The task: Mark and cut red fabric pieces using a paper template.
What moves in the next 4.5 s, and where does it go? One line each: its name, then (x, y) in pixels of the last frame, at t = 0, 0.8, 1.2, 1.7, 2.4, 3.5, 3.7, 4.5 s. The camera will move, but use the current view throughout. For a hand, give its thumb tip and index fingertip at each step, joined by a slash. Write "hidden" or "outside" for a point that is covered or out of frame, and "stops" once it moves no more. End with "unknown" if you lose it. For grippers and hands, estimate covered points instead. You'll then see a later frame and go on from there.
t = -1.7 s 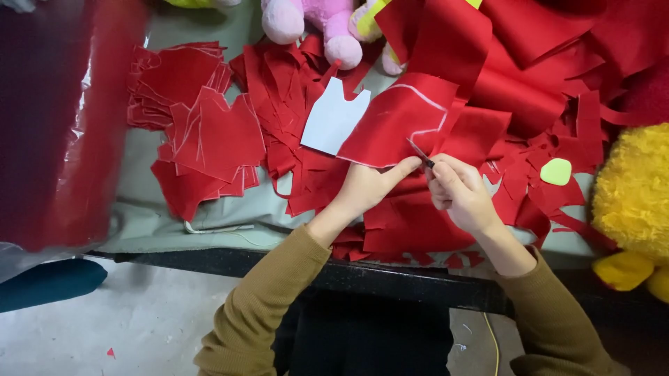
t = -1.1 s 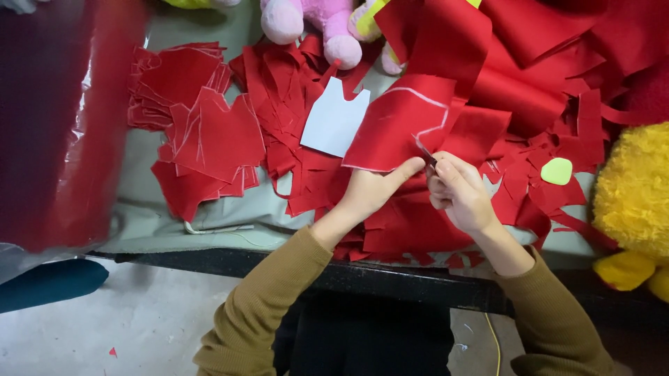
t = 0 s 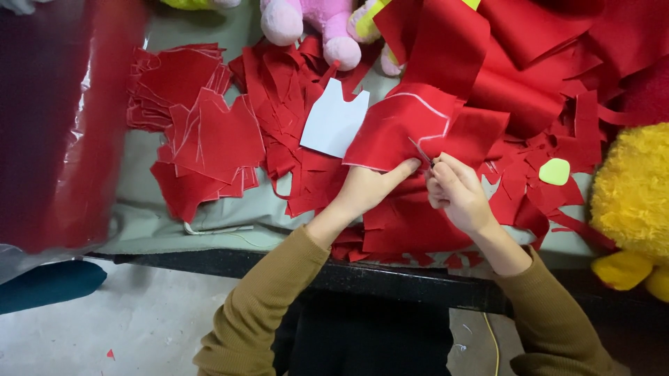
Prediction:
red fabric piece with white chalk outline: (398, 129) (398, 131) (396, 131) (395, 137) (397, 141) (403, 142) (401, 148) (399, 148)
left hand: (422, 161)/(406, 132) (418, 157)/(404, 131) (416, 161)/(400, 135) (419, 166)/(401, 139) (422, 166)/(404, 144) (398, 148)/(397, 128) (392, 153)/(391, 129) (419, 155)/(400, 135)

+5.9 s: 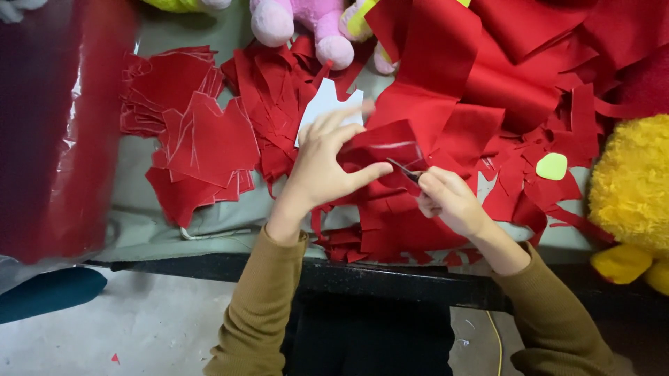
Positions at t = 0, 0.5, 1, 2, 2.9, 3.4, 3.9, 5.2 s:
red fabric piece with white chalk outline: (385, 155) (402, 179) (408, 179) (411, 180) (413, 182) (412, 193) (413, 192) (413, 175)
black-handled thread snips: (412, 175) (423, 166) (420, 157) (420, 151) (419, 149) (425, 157) (425, 155) (467, 146)
left hand: (390, 168)/(372, 139) (409, 162)/(396, 161) (419, 158)/(399, 159) (424, 155)/(405, 159) (412, 149)/(396, 161) (417, 163)/(404, 171) (415, 160)/(404, 171) (407, 147)/(396, 155)
right hand: (423, 179)/(428, 194) (433, 170)/(417, 170) (433, 163)/(419, 172) (433, 162)/(413, 162) (433, 164)/(415, 172) (432, 170)/(416, 178) (434, 164)/(414, 173) (440, 160)/(450, 154)

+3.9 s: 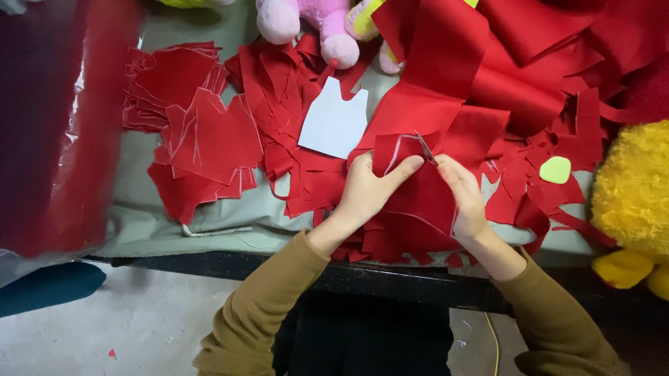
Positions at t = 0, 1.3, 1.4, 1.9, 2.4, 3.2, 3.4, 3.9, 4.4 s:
red fabric piece with white chalk outline: (417, 191) (417, 175) (417, 170) (423, 167) (404, 174) (397, 187) stops
black-handled thread snips: (430, 155) (472, 147) (476, 144) (497, 144) (487, 146) (424, 165) stops
left hand: (420, 160)/(407, 170) (412, 146)/(401, 153) (410, 144)/(403, 151) (401, 145)/(399, 157) (405, 143)/(405, 148) (409, 166)/(405, 168) (410, 164)/(405, 167) stops
right hand: (438, 163)/(418, 172) (444, 160)/(454, 154) (447, 158)/(458, 153) (464, 146)/(480, 149) (471, 152)/(476, 150) (433, 169)/(427, 183) stops

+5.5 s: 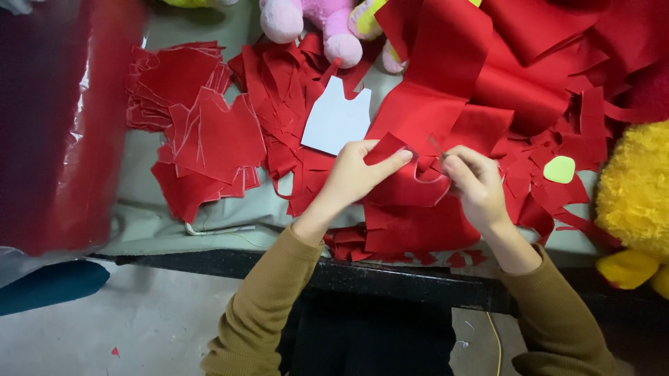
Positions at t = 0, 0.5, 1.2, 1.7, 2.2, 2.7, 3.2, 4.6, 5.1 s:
red fabric piece with white chalk outline: (398, 182) (401, 188) (404, 195) (404, 196) (404, 196) (404, 196) (393, 169) (425, 153) (413, 158)
black-handled thread snips: (444, 155) (426, 165) (421, 167) (423, 165) (424, 165) (425, 164) (479, 128) (504, 144) (479, 148)
left hand: (407, 155)/(397, 167) (411, 163)/(405, 169) (430, 176)/(427, 172) (428, 178)/(425, 173) (430, 178)/(426, 174) (429, 179)/(424, 175) (389, 129)/(388, 124) (406, 162)/(402, 144) (412, 151)/(409, 140)
right hand: (447, 160)/(441, 174) (428, 166)/(427, 184) (426, 171)/(423, 190) (429, 167)/(427, 186) (430, 167)/(427, 186) (430, 166)/(429, 185) (484, 134)/(464, 148) (454, 155)/(485, 158) (442, 167)/(466, 165)

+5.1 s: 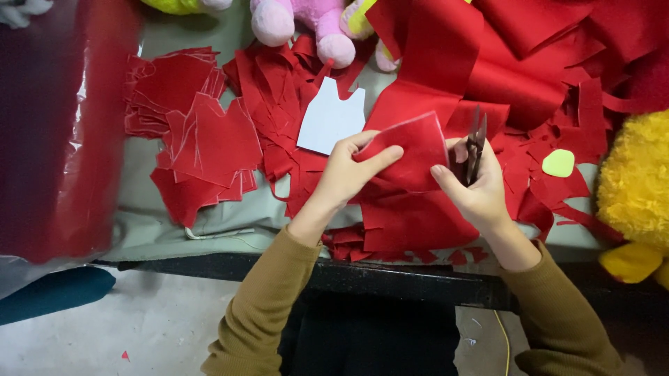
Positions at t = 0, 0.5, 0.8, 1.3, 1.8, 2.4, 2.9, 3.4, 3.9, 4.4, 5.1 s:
red fabric piece with white chalk outline: (408, 157) (407, 149) (398, 154) (386, 181) stops
black-handled thread snips: (476, 144) (493, 143) (476, 149) (448, 154) (418, 169) stops
left hand: (407, 149)/(403, 138) (397, 134)/(392, 130) (398, 146)/(397, 130) (394, 155)/(401, 145) (397, 159)/(394, 150) (398, 160)/(394, 153) stops
right hand: (439, 165)/(463, 162) (446, 152)/(474, 157) (436, 161)/(462, 161) (436, 161)/(435, 165) (430, 167)/(421, 190) (426, 167)/(421, 184) (425, 165)/(420, 183) (423, 166)/(420, 183) (425, 166)/(425, 187) (429, 166)/(426, 185) (431, 167)/(428, 187)

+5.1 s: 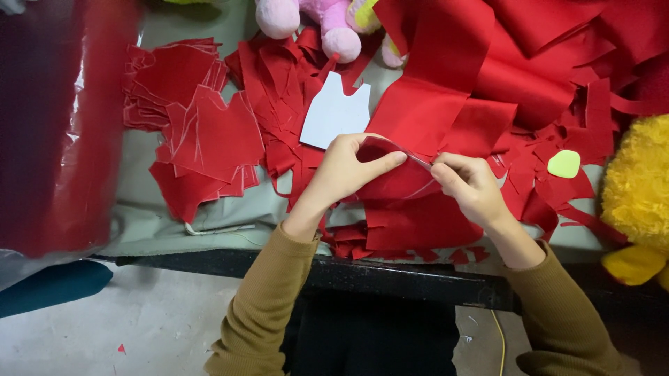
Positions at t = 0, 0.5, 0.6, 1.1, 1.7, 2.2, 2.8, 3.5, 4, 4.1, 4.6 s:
red fabric piece with white chalk outline: (394, 178) (400, 187) (400, 188) (400, 187) (404, 185) (399, 192) (394, 174) (392, 163) (396, 163) (391, 173) (380, 172)
black-handled thread snips: (426, 163) (423, 167) (422, 167) (421, 166) (434, 162) (434, 175) (450, 151) (469, 147) (458, 150) (451, 154) (432, 160)
left hand: (408, 157)/(405, 150) (421, 170)/(420, 161) (422, 173)/(421, 161) (421, 172)/(421, 160) (422, 168)/(420, 159) (419, 174)/(425, 166) (411, 156)/(405, 152) (403, 141)/(394, 141) (394, 140)/(393, 127) (400, 140)/(395, 129) (405, 155)/(391, 156)
right hand: (436, 165)/(433, 186) (430, 167)/(429, 187) (430, 169)/(428, 187) (428, 164)/(428, 185) (436, 160)/(436, 182) (432, 174)/(437, 185) (439, 165)/(445, 169) (444, 157)/(450, 161) (434, 161)/(441, 166) (428, 165)/(434, 171) (439, 153)/(440, 187)

